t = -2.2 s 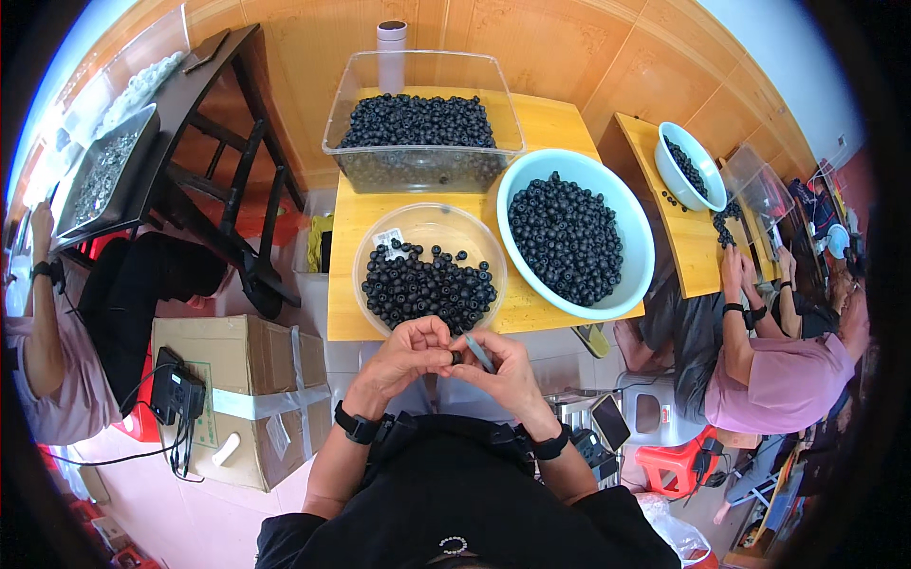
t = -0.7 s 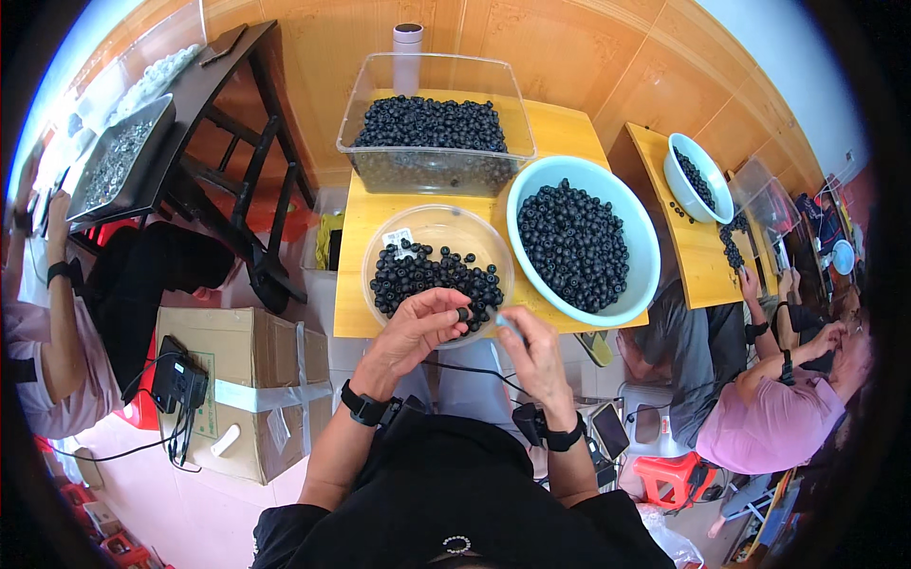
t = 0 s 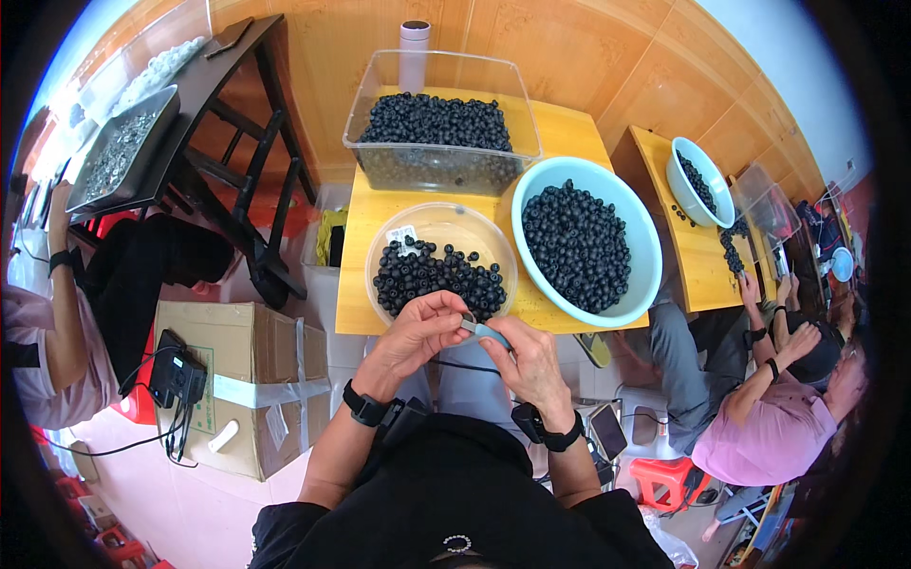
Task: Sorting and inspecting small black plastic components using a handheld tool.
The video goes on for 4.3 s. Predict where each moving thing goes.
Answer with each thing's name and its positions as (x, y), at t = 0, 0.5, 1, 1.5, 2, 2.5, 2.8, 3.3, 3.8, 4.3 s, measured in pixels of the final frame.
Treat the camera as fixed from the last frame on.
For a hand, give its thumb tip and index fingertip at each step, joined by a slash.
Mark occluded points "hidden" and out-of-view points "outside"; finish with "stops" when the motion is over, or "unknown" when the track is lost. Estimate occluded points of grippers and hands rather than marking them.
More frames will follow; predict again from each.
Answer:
small blue-handled knife: (487, 333) (487, 335) (510, 316) (486, 343) (562, 308) (519, 310) (514, 305) (520, 306) (517, 315) (531, 321)
small black plastic component: (467, 319) (465, 322) (451, 330) (456, 357) (536, 302) hidden hidden hidden hidden hidden
left hand: (455, 315)/(458, 307) (454, 319)/(457, 312) (442, 329)/(443, 320) (449, 354)/(449, 339) (458, 340)/(454, 331) (374, 306)/(356, 278) (380, 311)/(373, 283) (384, 308)/(377, 280) (444, 325)/(446, 308) (442, 295)/(450, 286)
right hand: (482, 340)/(489, 328) (481, 339)/(487, 328) (502, 320)/(506, 311) (456, 356)/(459, 347) (533, 317)/(540, 301) (507, 312)/(517, 296) (503, 308)/(517, 285) (505, 310)/(512, 292) (503, 315)/(509, 296) (515, 320)/(520, 301)

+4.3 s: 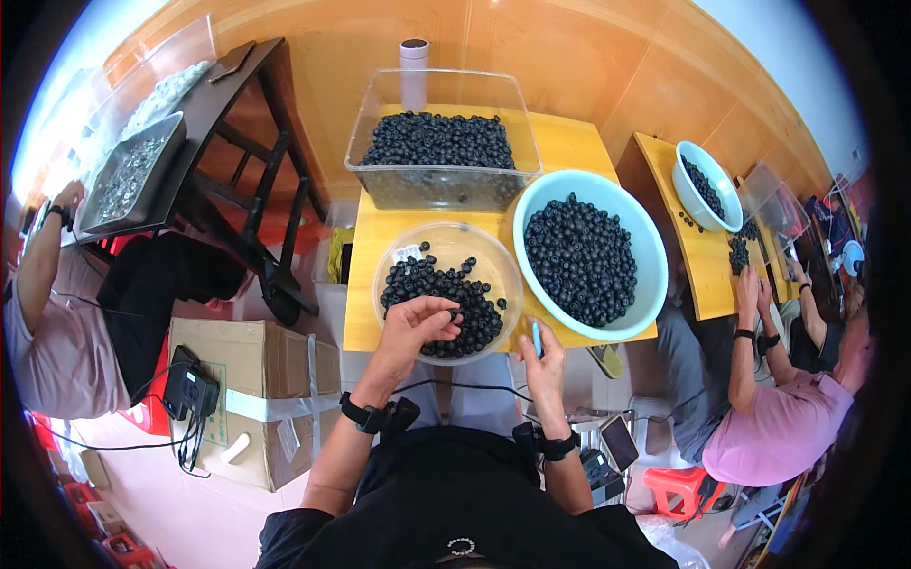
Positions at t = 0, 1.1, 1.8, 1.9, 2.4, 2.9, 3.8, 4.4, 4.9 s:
small blue-handled knife: (537, 337) (514, 322) (501, 331) (497, 335) (495, 338) (491, 332) (502, 355) (591, 278) (591, 304)
small black plastic component: (454, 314) (463, 317) (475, 321) (475, 323) (474, 327) (470, 333) (473, 367) hidden hidden
left hand: (446, 314)/(454, 305) (452, 313)/(466, 305) (460, 319)/(471, 308) (460, 321)/(471, 310) (459, 323)/(469, 313) (455, 330)/(460, 324) (466, 366)/(469, 349) (432, 321)/(430, 311) (463, 317)/(461, 305)
right hand: (521, 337)/(526, 318) (511, 329)/(502, 320) (499, 337)/(498, 324) (494, 340)/(495, 327) (490, 343)/(492, 331) (496, 332)/(496, 323) (471, 373)/(475, 360) (581, 290)/(586, 274) (578, 306)/(580, 293)

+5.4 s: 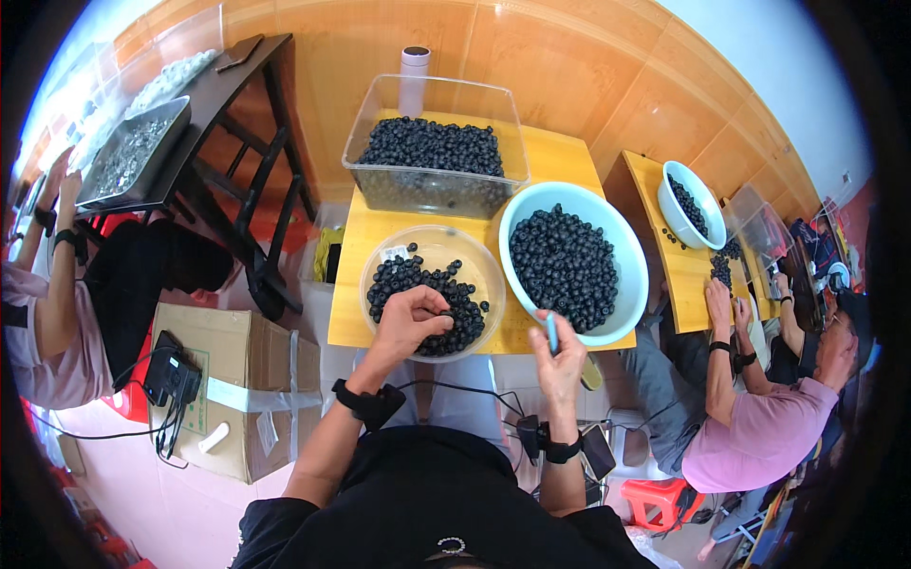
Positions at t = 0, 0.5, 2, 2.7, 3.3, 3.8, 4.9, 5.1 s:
small blue-handled knife: (551, 331) (481, 339) (468, 345) (469, 345) (494, 318) (470, 355) (532, 333) (529, 336)
small black plastic component: hidden (452, 329) (447, 331) (449, 334) (442, 342) (451, 355) hidden hidden
left hand: (446, 320)/(444, 309) (442, 331)/(451, 314) (433, 328)/(440, 319) (433, 331)/(440, 323) (432, 344)/(438, 338) (439, 352)/(446, 338) (472, 335)/(475, 326) (466, 332)/(470, 320)
right hand: (534, 331)/(539, 316) (480, 342)/(477, 337) (465, 351)/(468, 339) (463, 351)/(468, 338) (491, 323)/(494, 318) (448, 366)/(450, 348) (520, 329)/(524, 319) (516, 334)/(519, 324)

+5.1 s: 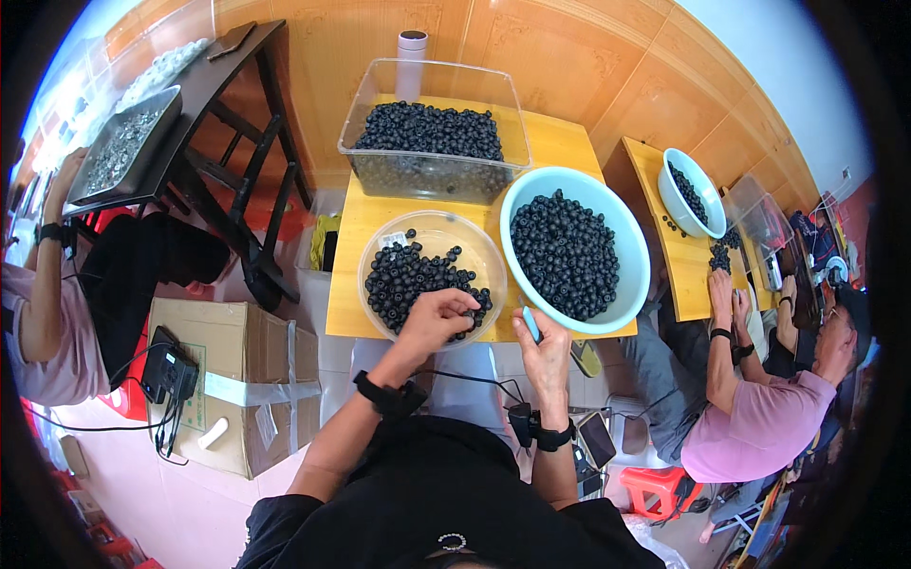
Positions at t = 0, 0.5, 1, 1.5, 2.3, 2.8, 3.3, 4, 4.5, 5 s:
small blue-handled knife: (531, 324) (479, 332) (472, 332) (499, 311) (480, 325) (520, 290) (517, 301) (446, 281) (475, 287) (468, 312)
small black plastic component: hidden (447, 316) (453, 320) (439, 326) (446, 336) hidden hidden hidden hidden hidden
left hand: (467, 320)/(471, 308) (435, 313)/(441, 303) (440, 316)/(448, 308) (428, 324)/(435, 316) (433, 331)/(438, 322) (428, 329)/(429, 319) (419, 319)/(421, 314) (422, 317)/(421, 312) (439, 312)/(436, 292) (428, 309)/(436, 291)
right hand: (518, 323)/(521, 313) (470, 336)/(474, 322) (465, 338)/(470, 323) (492, 315)/(495, 309) (468, 333)/(472, 319) (505, 298)/(511, 279) (509, 302)/(511, 289) (450, 296)/(452, 287) (448, 304)/(447, 300) (466, 321)/(462, 311)

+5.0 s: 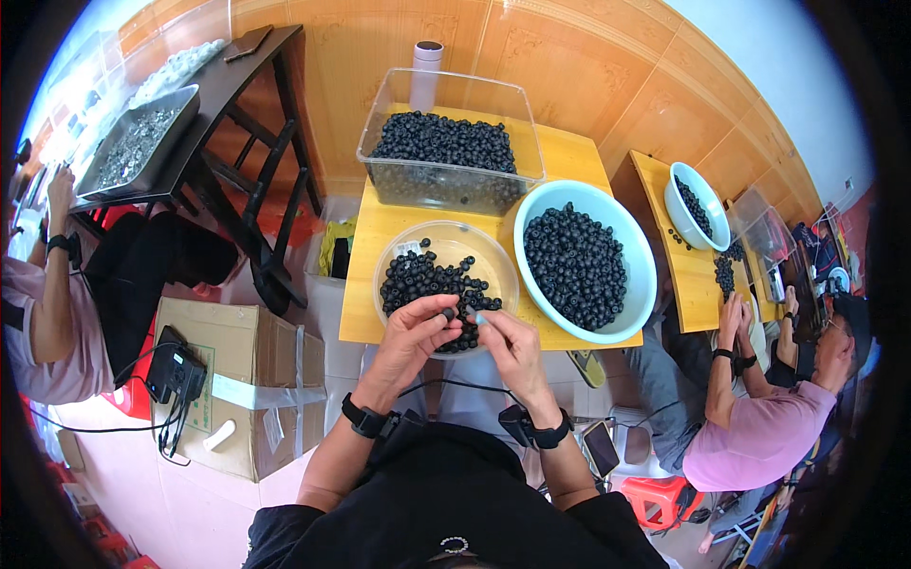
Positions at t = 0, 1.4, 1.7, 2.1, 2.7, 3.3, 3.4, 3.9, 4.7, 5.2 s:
small blue-handled knife: (481, 320) (485, 336) (476, 347) (494, 327) (500, 342) (542, 320) (532, 328) (523, 335) (509, 346) (469, 347)
small black plastic component: (448, 314) (455, 333) (454, 333) (449, 342) hidden hidden hidden hidden hidden hidden
left hand: (442, 317)/(450, 299) (444, 333)/(445, 324) (443, 331)/(443, 324) (442, 343)/(440, 333) (454, 351)/(455, 331) (421, 327)/(421, 320) (415, 324)/(415, 317) (429, 326)/(432, 311) (433, 321)/(437, 309) (438, 328)/(444, 317)
right hand: (480, 328)/(476, 319) (483, 341)/(483, 327) (471, 353)/(475, 338) (489, 334)/(491, 326) (493, 347)/(496, 327) (534, 320)/(537, 308) (527, 326)/(529, 315) unknown

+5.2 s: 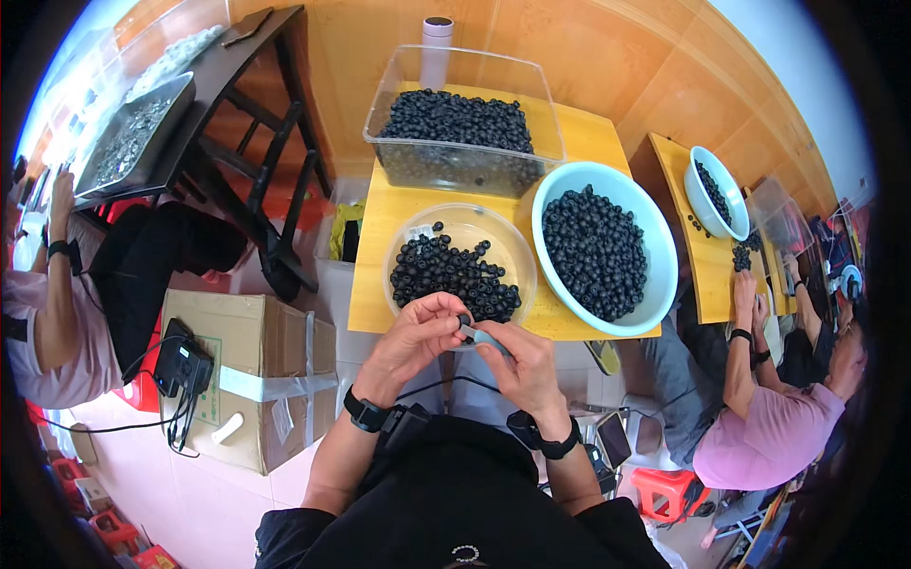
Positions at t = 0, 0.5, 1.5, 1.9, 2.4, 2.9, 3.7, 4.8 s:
small blue-handled knife: (484, 339) (489, 320) (498, 360) (626, 303) (585, 321) (556, 337) (489, 338) (515, 319)
small black plastic component: (464, 320) (462, 336) (466, 370) hidden hidden hidden hidden hidden
left hand: (452, 319)/(458, 307) (452, 334)/(454, 326) (459, 367)/(467, 348) (453, 332)/(453, 310) (450, 312)/(452, 299) (461, 306)/(463, 299) (461, 323)/(468, 308) (455, 331)/(455, 322)
right hand: (479, 346)/(482, 327) (493, 329)/(495, 317) (467, 376)/(467, 358) (596, 313)/(602, 299) (576, 322)/(582, 309) (547, 337)/(550, 329) (484, 348)/(488, 330) (510, 321)/(508, 315)

